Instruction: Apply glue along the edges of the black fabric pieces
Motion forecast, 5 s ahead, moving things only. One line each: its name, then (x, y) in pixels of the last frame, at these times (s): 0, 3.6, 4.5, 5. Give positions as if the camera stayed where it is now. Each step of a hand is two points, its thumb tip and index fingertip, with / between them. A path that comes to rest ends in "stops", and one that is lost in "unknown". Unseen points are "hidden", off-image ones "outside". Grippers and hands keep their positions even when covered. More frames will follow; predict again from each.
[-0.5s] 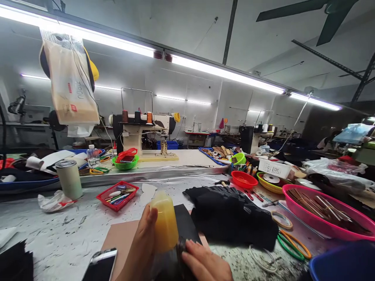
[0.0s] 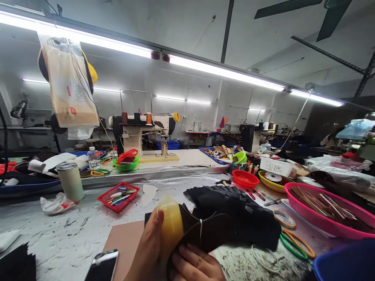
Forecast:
yellow glue bottle: (170, 226) (179, 257) (173, 258) (179, 260)
dark fabric piece with white string: (200, 233) (205, 239) (192, 242) (202, 244)
left hand: (164, 207)/(169, 203) outside/(187, 238) (163, 237)/(179, 234) (174, 259)/(187, 240)
right hand: (175, 278)/(167, 270) (206, 269)/(196, 264) (201, 251)/(187, 249) (209, 240)/(209, 243)

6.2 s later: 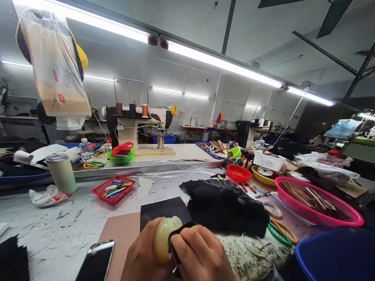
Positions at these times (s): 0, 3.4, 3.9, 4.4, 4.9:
yellow glue bottle: (166, 240) hidden (174, 235) (171, 238) (173, 225)
dark fabric piece with white string: (180, 240) (195, 217) (190, 217) (195, 219) (188, 220)
right hand: (182, 245)/(172, 241) (199, 194)/(196, 201) (190, 221)/(186, 206) (199, 204)/(193, 211) (189, 225)/(184, 227)

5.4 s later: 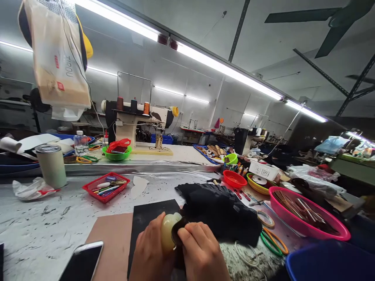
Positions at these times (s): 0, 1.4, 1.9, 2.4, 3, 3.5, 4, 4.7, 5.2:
yellow glue bottle: (170, 232) hidden (165, 247) (167, 247) (166, 257) (165, 258) (165, 250) (166, 239) (161, 248)
dark fabric piece with white string: (179, 233) (184, 238) (179, 266) (180, 266) (187, 266) (177, 272) (185, 238) (175, 253) (188, 261)
right hand: (189, 237)/(177, 239) (181, 237)/(179, 241) (180, 239)/(184, 242) (185, 244)/(186, 258) (194, 251)/(194, 251) (187, 255)/(186, 262) (193, 247)/(191, 250) (155, 268)/(182, 244) outside/(200, 267)

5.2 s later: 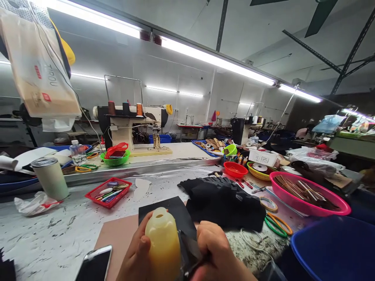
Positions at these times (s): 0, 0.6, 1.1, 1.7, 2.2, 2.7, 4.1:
yellow glue bottle: (163, 244) (163, 247) (169, 253) (169, 241) (168, 243) (163, 238) (169, 244)
dark fabric piece with white string: (190, 254) (192, 243) (201, 257) (182, 258) (204, 266) (184, 271) (182, 273)
left hand: (147, 231)/(160, 212) (149, 227)/(164, 217) (156, 265)/(176, 233) (161, 240)/(170, 222) (153, 224)/(161, 212) (154, 218)/(158, 207) (156, 249)/(170, 222)
right hand: outside/(203, 257) (189, 271)/(201, 240) (190, 261)/(194, 231) outside/(183, 246) outside/(209, 241) (165, 280)/(193, 249) outside/(192, 253)

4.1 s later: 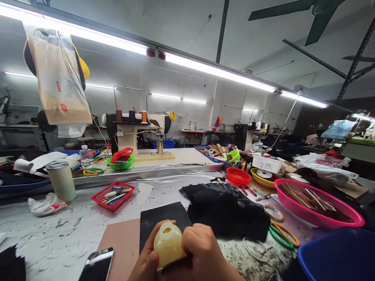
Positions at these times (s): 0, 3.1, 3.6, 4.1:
dark fabric piece with white string: (178, 267) (243, 198) stops
translucent white teardrop sheet: (142, 198) (142, 198) (134, 202) (124, 205)
right hand: outside/(190, 255) (140, 208)/(142, 203) (135, 214)/(139, 211) (128, 207)/(131, 210)

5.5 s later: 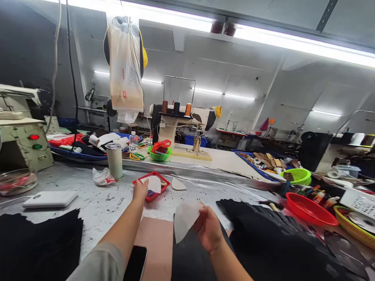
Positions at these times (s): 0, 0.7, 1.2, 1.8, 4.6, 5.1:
translucent white teardrop sheet: (186, 219) outside outside outside outside outside
white teardrop piece: (152, 184) (151, 192) stops
left hand: (151, 177)/(147, 177) outside/(150, 280) outside outside outside outside
right hand: (198, 209)/(199, 210) outside outside outside outside/(171, 280) outside

